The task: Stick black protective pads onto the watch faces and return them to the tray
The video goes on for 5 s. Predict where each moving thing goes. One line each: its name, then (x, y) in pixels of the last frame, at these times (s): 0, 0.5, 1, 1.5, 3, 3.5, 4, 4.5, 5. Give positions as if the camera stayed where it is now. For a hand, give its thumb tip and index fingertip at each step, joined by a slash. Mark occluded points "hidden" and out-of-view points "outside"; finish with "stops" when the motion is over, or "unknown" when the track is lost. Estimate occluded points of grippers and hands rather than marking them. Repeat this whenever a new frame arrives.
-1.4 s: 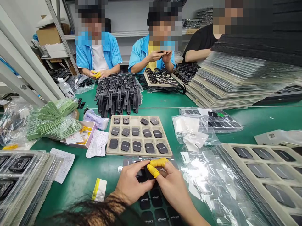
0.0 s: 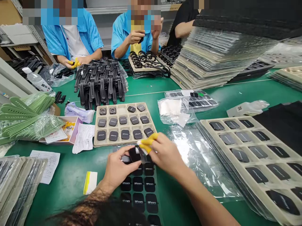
black square watch face: (134, 154) (134, 159) (136, 157) (131, 153) (136, 158) (136, 158) (136, 156) (137, 159) (121, 113)
small white wiping cloth: (143, 151) (150, 143) (155, 137) stops
black protective pad with logo: hidden hidden hidden hidden (136, 157) (136, 157) (136, 154) (137, 158) (121, 112)
left hand: (137, 162)/(135, 148) (138, 164)/(136, 150) (140, 164)/(136, 148) (135, 158)/(128, 144) (137, 164)/(137, 150) (139, 164)/(137, 150) (140, 165)/(137, 149) (140, 166)/(139, 149) (138, 164)/(135, 146)
right hand: (141, 150)/(137, 148) (143, 147)/(141, 146) (141, 153)/(141, 146) (142, 150)/(142, 145) (137, 158)/(140, 152) (137, 157)/(139, 152) (142, 168)/(133, 154) (143, 153)/(140, 140) (124, 108)/(124, 107)

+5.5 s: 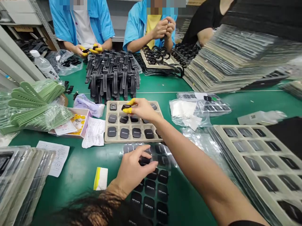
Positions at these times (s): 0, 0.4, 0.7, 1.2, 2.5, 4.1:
black square watch face: (126, 108) (154, 160) (155, 161) (151, 155) (145, 161) (157, 160)
small white wiping cloth: (168, 137) (168, 137) (168, 137) (168, 137) (150, 157) (186, 138)
left hand: (154, 162)/(151, 146) (158, 167)/(149, 143) (157, 166)/(155, 151) (157, 162)/(149, 147) (154, 165)/(153, 150) (158, 166)/(159, 153)
right hand: (127, 113)/(127, 109) (158, 157)/(154, 150) (158, 157)/(155, 155) (203, 131)/(204, 128) (159, 157)/(156, 156) (167, 151)/(161, 146)

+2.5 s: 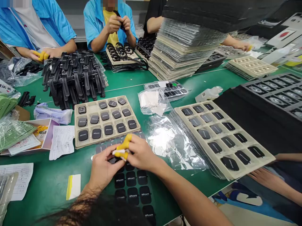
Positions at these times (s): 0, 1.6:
black square watch face: (115, 157) (122, 154)
small white wiping cloth: (119, 152) (145, 127)
right hand: (124, 151)/(122, 150) (131, 142)/(127, 139)

